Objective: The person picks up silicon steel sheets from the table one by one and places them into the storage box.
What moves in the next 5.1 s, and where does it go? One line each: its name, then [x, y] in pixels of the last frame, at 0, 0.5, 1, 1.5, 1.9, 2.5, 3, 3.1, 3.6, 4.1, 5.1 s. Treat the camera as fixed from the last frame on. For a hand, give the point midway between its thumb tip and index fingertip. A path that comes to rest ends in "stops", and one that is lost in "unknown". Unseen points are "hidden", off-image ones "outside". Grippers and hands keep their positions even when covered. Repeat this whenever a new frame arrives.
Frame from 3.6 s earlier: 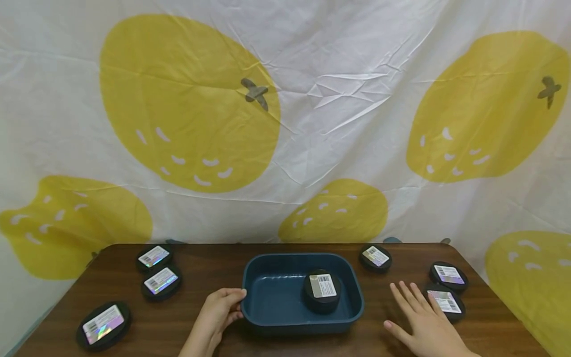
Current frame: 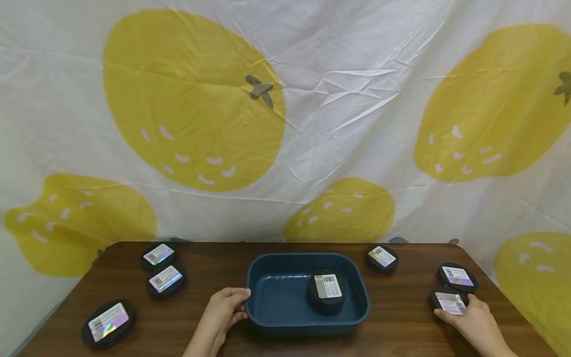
black round disc with label: [450, 303] [450, 303] [448, 304] [446, 303] [445, 302] [435, 299] [422, 293] [420, 291] [405, 283] [386, 267] [346, 269]
right hand: [437, 293] [436, 296] [435, 296] [432, 294] [431, 292] [420, 289] [409, 284] [406, 282] [392, 275] [375, 260] [338, 263]

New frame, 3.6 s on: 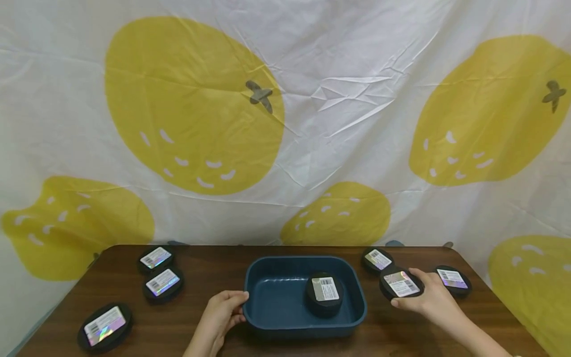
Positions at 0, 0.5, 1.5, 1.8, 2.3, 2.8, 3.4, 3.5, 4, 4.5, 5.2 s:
black round disc with label: [401, 285] [383, 269] [343, 271] [334, 272] [325, 277] [324, 281] stops
right hand: [389, 277] [372, 262] [336, 266] [328, 267] [319, 273] [319, 275] [319, 278] [319, 279] [318, 277] [322, 274] [330, 275]

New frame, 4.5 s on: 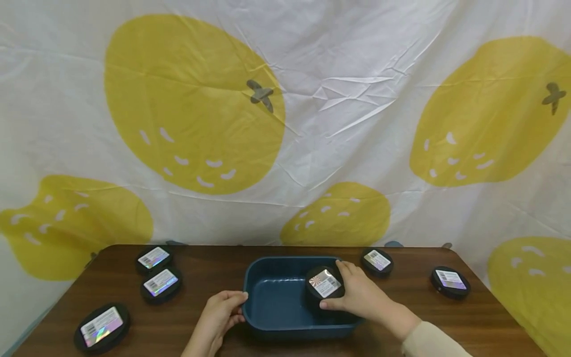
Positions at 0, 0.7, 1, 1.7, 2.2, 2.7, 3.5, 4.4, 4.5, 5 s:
right hand: [321, 274] [329, 276] [338, 277] [359, 282] [380, 286] [399, 287] [434, 275] [435, 266] stops

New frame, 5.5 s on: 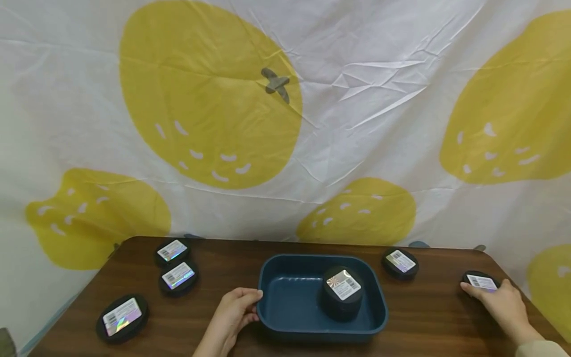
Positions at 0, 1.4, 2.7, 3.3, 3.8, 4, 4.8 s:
black round disc with label: [482, 286] [481, 285] [480, 282] [470, 282] [458, 283] [450, 282] [411, 283]
right hand: [468, 273] [465, 280] [464, 273] [455, 272] [442, 273] [435, 274] [397, 274]

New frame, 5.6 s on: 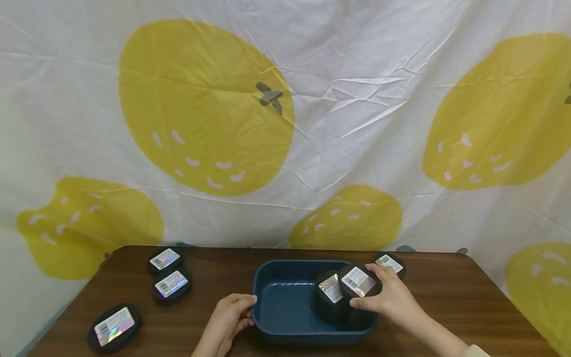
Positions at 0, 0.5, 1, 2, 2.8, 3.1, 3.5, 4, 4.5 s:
black round disc with label: [359, 282] [342, 281] [336, 282] stops
right hand: [349, 275] [334, 274] [328, 274] [328, 276] [330, 274] [338, 275] [350, 279] [366, 279] [379, 278]

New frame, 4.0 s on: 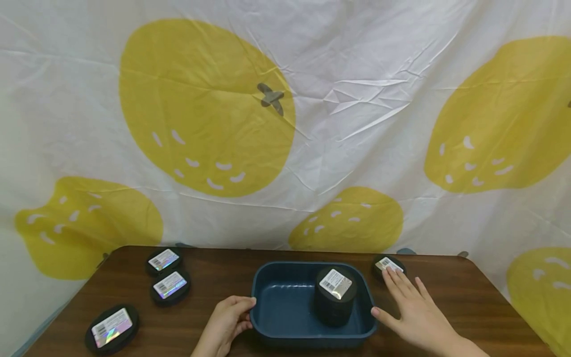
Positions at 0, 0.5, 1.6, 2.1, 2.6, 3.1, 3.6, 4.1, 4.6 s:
black round disc with label: [389, 268] [389, 268] [389, 268] [389, 268] [388, 268] [387, 267] [391, 269] [396, 275] [401, 283]
right hand: [366, 282] [379, 281] [384, 268] [380, 260] [378, 261] [378, 262] [381, 262] [384, 268] [388, 274]

